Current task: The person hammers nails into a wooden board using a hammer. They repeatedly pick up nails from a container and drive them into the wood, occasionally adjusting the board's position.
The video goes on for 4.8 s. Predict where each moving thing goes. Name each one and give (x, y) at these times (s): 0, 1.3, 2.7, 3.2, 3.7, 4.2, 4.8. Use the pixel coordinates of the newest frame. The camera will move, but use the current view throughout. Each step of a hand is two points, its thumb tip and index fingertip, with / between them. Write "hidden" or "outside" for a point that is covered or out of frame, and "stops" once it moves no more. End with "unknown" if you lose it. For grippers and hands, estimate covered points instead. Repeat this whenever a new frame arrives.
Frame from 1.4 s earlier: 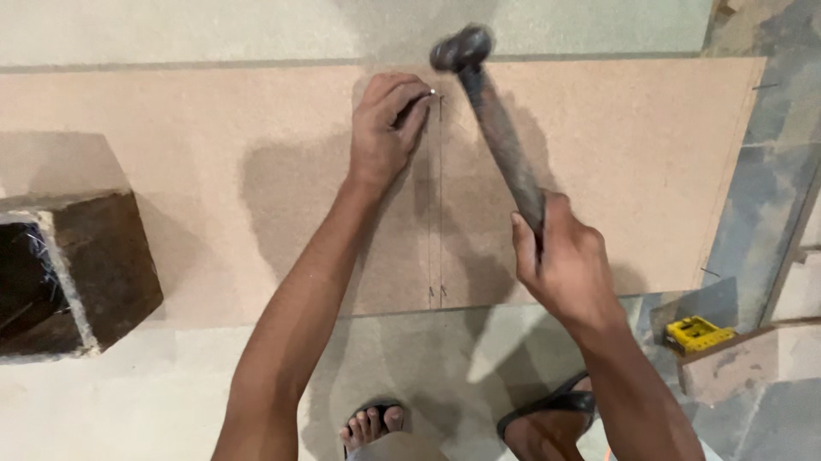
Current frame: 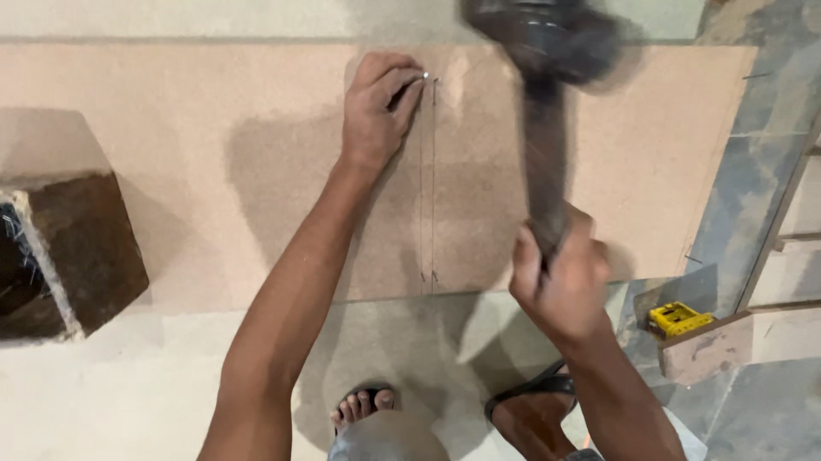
ball-peen hammer: (544, 134) (489, 127) (414, 142) (453, 183) (458, 186) (449, 169) (407, 178)
wooden box of nails: (64, 259) (64, 259) (167, 192) (104, 223) (117, 195) (85, 181) (85, 181)
steel nail: (425, 77) (425, 69) (640, 147) (640, 147) (640, 147) (640, 147) hidden
left hand: (422, 83)/(418, 76) (419, 75)/(415, 68) (262, 209)/(246, 213) (200, 234)/(186, 251) (113, 175)/(113, 160) (99, 154)/(82, 149) (240, 268)/(234, 271)
right hand: (527, 228)/(553, 206) (488, 185)/(503, 179) (397, 172)/(439, 137) (436, 211)/(474, 180) (442, 210)/(474, 183) (436, 192)/(468, 163) (394, 201)/(430, 170)

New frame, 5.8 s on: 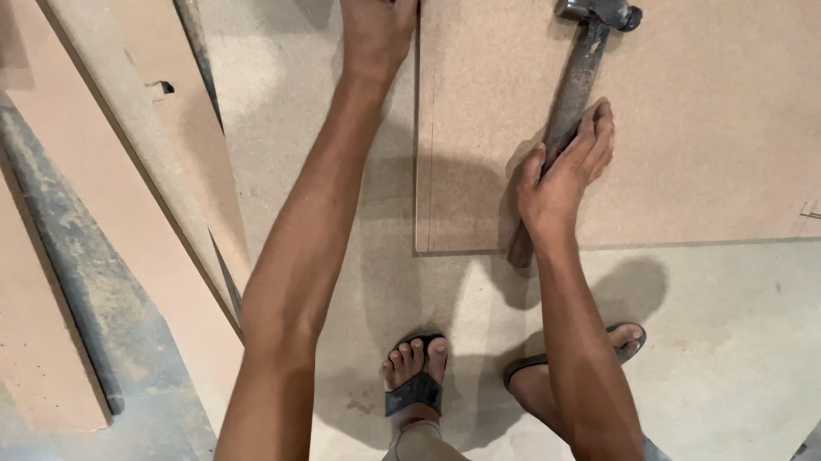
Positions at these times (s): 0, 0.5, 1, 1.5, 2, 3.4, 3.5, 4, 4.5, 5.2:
ball-peen hammer: (561, 125) (562, 132) (522, 123) (515, 123) (516, 123) (517, 133) stops
left hand: outside outside/(420, 1) outside outside outside outside stops
right hand: (541, 152)/(592, 112) (544, 158)/(593, 118) (507, 135)/(535, 102) (498, 139)/(524, 104) (498, 136)/(526, 103) (504, 139)/(530, 96) stops

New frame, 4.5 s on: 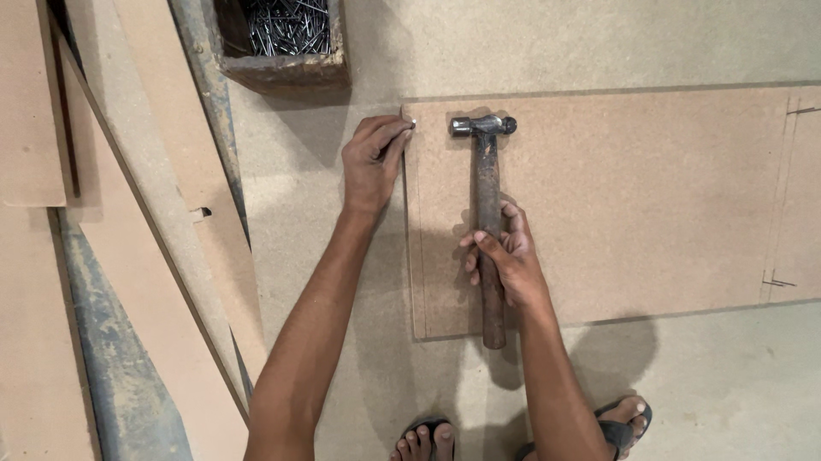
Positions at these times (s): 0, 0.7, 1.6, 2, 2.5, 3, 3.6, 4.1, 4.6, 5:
ball-peen hammer: (489, 223) (489, 223) (488, 222) (490, 222) (494, 180) (492, 175) (500, 204) stops
right hand: (478, 232)/(495, 198) (478, 232)/(496, 198) (477, 233)/(495, 200) (483, 246)/(497, 199) (502, 247)/(519, 193) (496, 238)/(511, 181) (492, 239)/(518, 193) (484, 227)/(510, 186) stops

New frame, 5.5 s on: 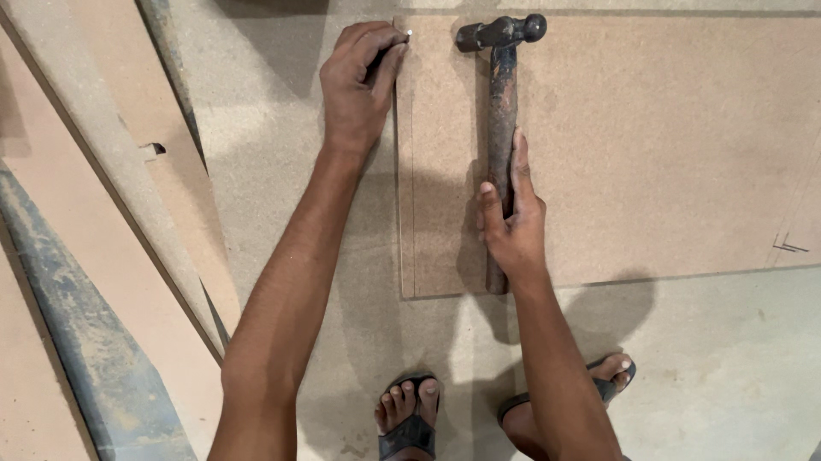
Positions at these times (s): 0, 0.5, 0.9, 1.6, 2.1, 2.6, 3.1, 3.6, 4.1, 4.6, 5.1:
ball-peen hammer: (502, 146) (501, 146) (501, 146) (506, 147) (505, 147) (510, 121) (481, 109) (499, 108) (494, 129) (467, 123) (459, 98)
steel nail: (408, 35) (406, 34) (399, 31) (405, 36) (407, 41) (407, 38) (398, 37) (394, 26) (399, 33) (399, 36) (398, 22)
left hand: (404, 47)/(403, 36) (404, 46)/(403, 38) (392, 46)/(392, 38) (402, 54)/(400, 47) (404, 54)/(405, 46) (400, 50)/(401, 37) (393, 41)/(392, 26) (390, 40)/(389, 25) (390, 44)/(386, 30) (392, 50)/(389, 34) (391, 39)/(387, 25)
right hand: (482, 182)/(519, 135) (483, 182)/(521, 134) (483, 182)/(521, 134) (487, 182)/(525, 134) (485, 184)/(524, 136) (510, 184)/(533, 127) (492, 197)/(515, 127) (497, 198)/(535, 147) (492, 199)/(521, 165) (481, 199)/(488, 143) (475, 179)/(483, 101)

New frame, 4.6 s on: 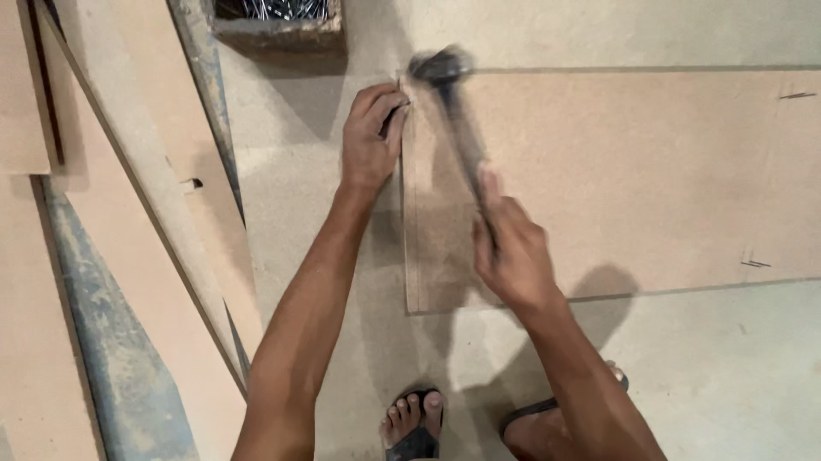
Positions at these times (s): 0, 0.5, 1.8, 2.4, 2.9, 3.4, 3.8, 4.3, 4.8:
ball-peen hammer: (467, 154) (459, 140) (486, 160) (484, 160) (488, 164) (494, 237) (490, 247) (490, 255) (491, 257)
left hand: (404, 110)/(402, 99) (403, 102)/(401, 92) (389, 94)/(393, 74) unknown
right hand: (480, 217)/(485, 164) (474, 205)/(477, 141) (467, 176)/(473, 173) (466, 176)/(477, 180) (479, 173)/(481, 176) (480, 254)/(485, 254) (477, 267)/(479, 264) (477, 271)/(482, 269) (476, 270)/(484, 272)

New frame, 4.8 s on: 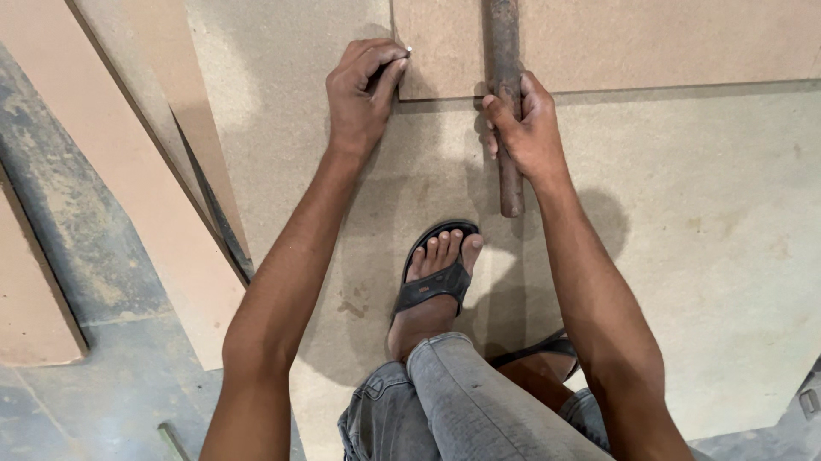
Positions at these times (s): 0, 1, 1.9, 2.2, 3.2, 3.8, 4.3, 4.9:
ball-peen hammer: (507, 79) (488, 89) (468, 111) (451, 110) (455, 101) (453, 107) (458, 112) (498, 95)
steel nail: (408, 51) (403, 59) (396, 56) (390, 63) hidden hidden hidden (395, 60)
right hand: (486, 98)/(496, 101) (506, 156)/(524, 127) (490, 176)/(511, 149) (478, 169)/(495, 144) (479, 159)/(496, 141) (478, 169)/(494, 145) (476, 163)/(490, 147) (496, 156)/(513, 138)

